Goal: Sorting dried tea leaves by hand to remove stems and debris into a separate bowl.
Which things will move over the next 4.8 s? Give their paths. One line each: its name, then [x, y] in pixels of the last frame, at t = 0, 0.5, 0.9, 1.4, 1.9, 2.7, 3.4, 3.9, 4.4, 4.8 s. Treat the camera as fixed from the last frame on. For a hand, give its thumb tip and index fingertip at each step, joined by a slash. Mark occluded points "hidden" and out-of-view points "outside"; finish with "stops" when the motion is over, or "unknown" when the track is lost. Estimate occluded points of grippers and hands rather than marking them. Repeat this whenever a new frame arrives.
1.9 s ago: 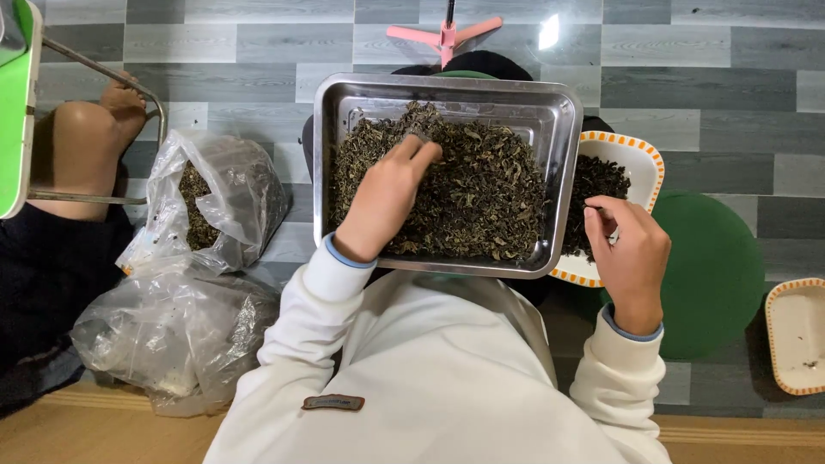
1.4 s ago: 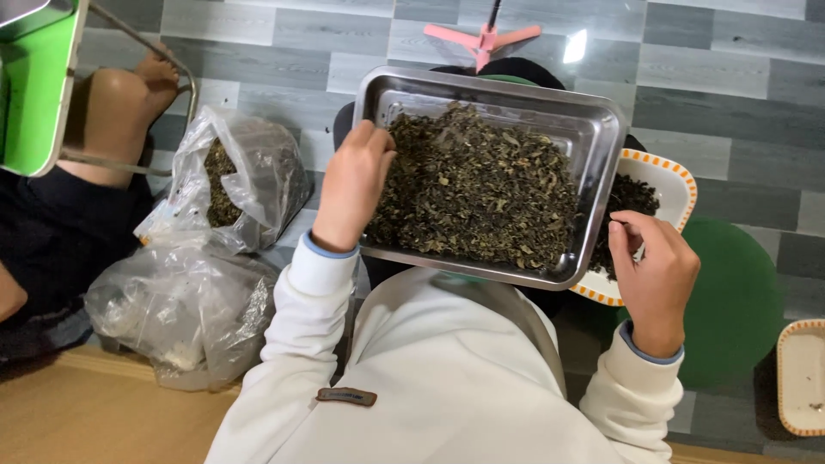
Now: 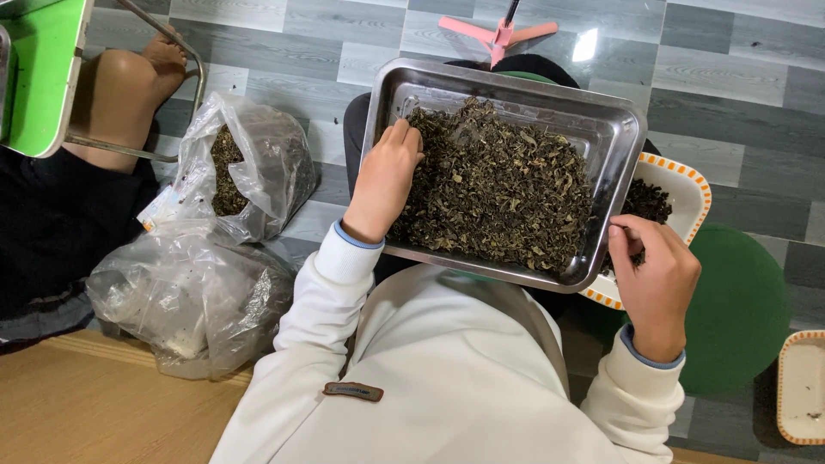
left hand: [416, 157]/[414, 151] [451, 171]/[451, 161] [449, 171]/[447, 164] [447, 164]/[449, 160] [432, 170]/[457, 157] [425, 168]/[444, 155] [427, 167]/[441, 158] [427, 170]/[443, 158] [428, 168]/[443, 159] [434, 164]/[441, 158]

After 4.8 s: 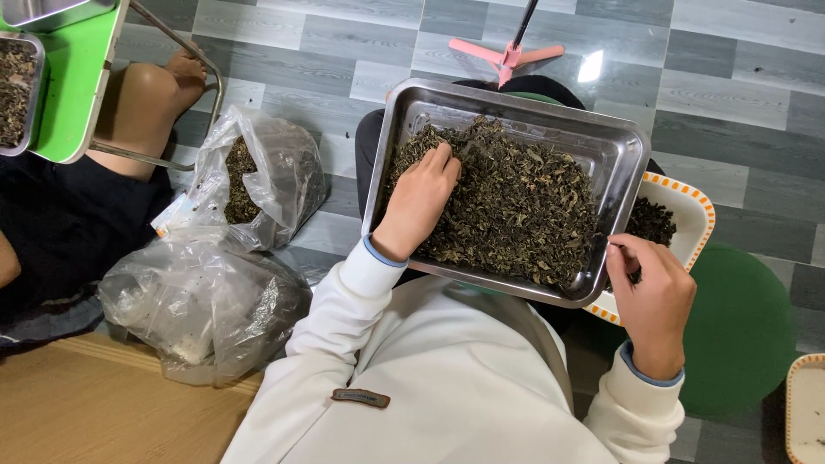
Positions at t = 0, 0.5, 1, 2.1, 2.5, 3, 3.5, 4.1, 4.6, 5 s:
pile of dried green tea leaves: [498, 206] [498, 206] [499, 205] [487, 195] stops
left hand: [442, 178]/[449, 173] [436, 182]/[448, 177] [454, 177]/[453, 178] [444, 230]/[435, 188] [439, 215]/[437, 178] [444, 211]/[445, 191] [440, 207]/[442, 197] [439, 211]/[440, 203] [443, 214]/[440, 210] [437, 209]/[437, 209]
right hand: [617, 246]/[612, 243] [613, 245]/[609, 240] [614, 244]/[609, 239] [519, 246]/[521, 232] [458, 230]/[459, 193] [468, 219]/[468, 206] [488, 213]/[489, 208] [470, 215]/[474, 209] [463, 223]/[466, 213] [465, 225]/[468, 214]

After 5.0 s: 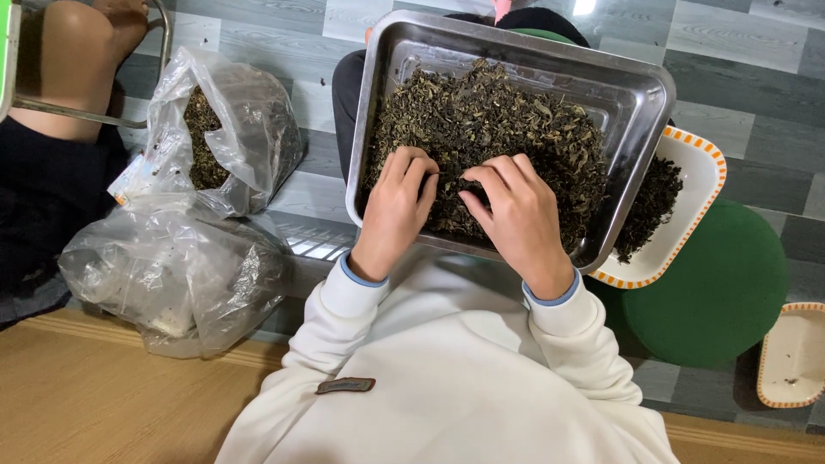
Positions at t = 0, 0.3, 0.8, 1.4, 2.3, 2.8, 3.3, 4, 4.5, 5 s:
left hand: [434, 173]/[434, 173] [423, 167]/[423, 168] [440, 187]/[437, 184] [434, 175]/[427, 180] [453, 191]/[452, 188] [447, 188]/[451, 189] [451, 192]/[455, 192] [450, 192]/[452, 192] [398, 162]/[403, 156] [396, 162]/[399, 156]

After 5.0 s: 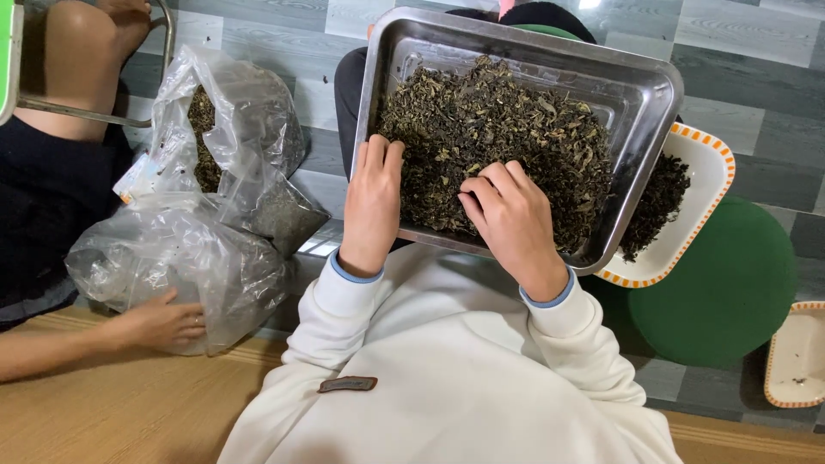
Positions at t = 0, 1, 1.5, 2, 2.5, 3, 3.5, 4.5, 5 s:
small tea stem: hidden [458, 194] [465, 206] [629, 215] hidden hidden hidden hidden hidden
left hand: [397, 162]/[399, 155] [455, 199]/[458, 190] [464, 209]/[459, 209] [460, 204]/[453, 171] [447, 180]/[448, 155] [488, 217]/[479, 187] [470, 199]/[469, 179] [489, 195]/[489, 179] [502, 187]/[504, 184]
right hand: [463, 189]/[469, 189] [461, 191]/[463, 196] [472, 202]/[474, 207] [636, 213]/[641, 215] [703, 232]/[705, 240] [527, 205]/[544, 182] [500, 168]/[500, 157] [502, 178]/[498, 175] [512, 182]/[507, 175]

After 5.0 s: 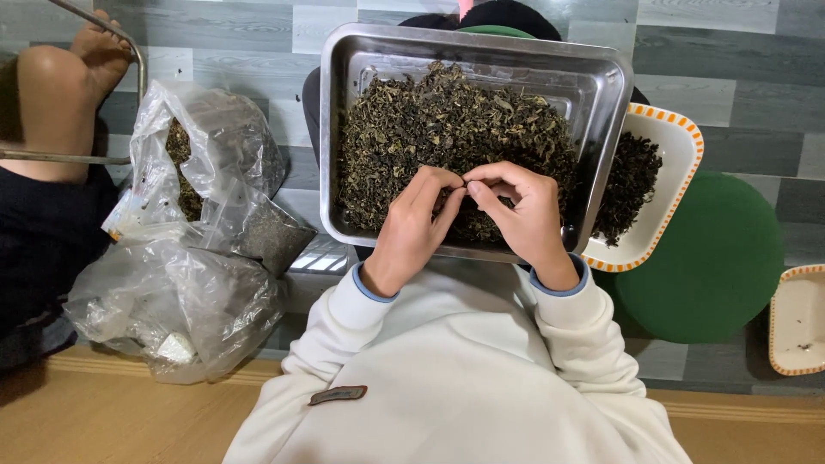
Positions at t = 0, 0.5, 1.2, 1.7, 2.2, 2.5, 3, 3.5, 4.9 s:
left hand: [461, 189]/[462, 185] [457, 187]/[455, 183] [453, 196]/[451, 195] [411, 198]/[411, 197] [418, 214]/[405, 193] [416, 190]/[412, 176] [442, 209]/[439, 201] [439, 202]/[438, 195] [464, 200]/[461, 204]
right hand: [471, 182]/[466, 176] [470, 182]/[463, 176] [466, 188]/[462, 187] [477, 200]/[487, 180] [480, 202]/[482, 173] [457, 211]/[464, 184] [462, 203]/[460, 191] [459, 202]/[459, 197] [475, 197]/[476, 203]

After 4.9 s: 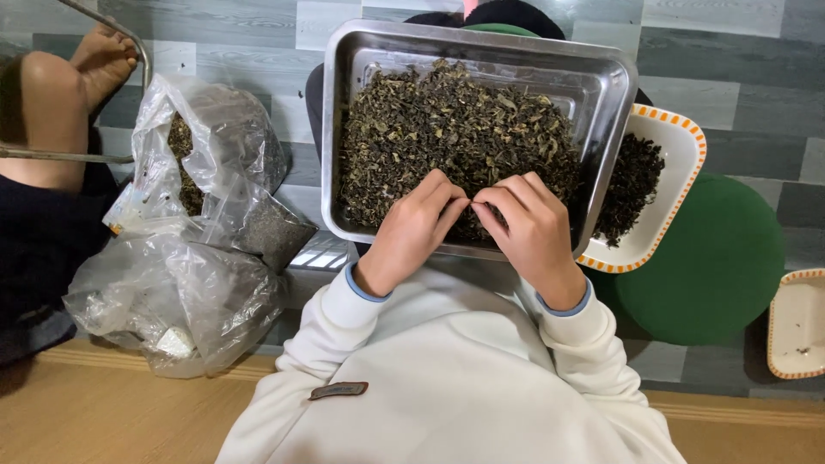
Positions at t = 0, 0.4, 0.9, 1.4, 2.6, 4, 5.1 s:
small tea stem: [470, 201] [626, 207] hidden hidden hidden hidden hidden
left hand: [466, 199]/[463, 202] [431, 199]/[449, 193] [452, 199]/[444, 192] [448, 197]/[439, 192] [463, 205]/[468, 180] [437, 181]/[440, 177] [432, 185]/[433, 166]
right hand: [477, 196]/[478, 201] [637, 206]/[633, 217] [656, 230]/[668, 229] [501, 217]/[526, 172] [493, 187]/[509, 181] [454, 139]/[449, 117] [473, 103]/[462, 102]

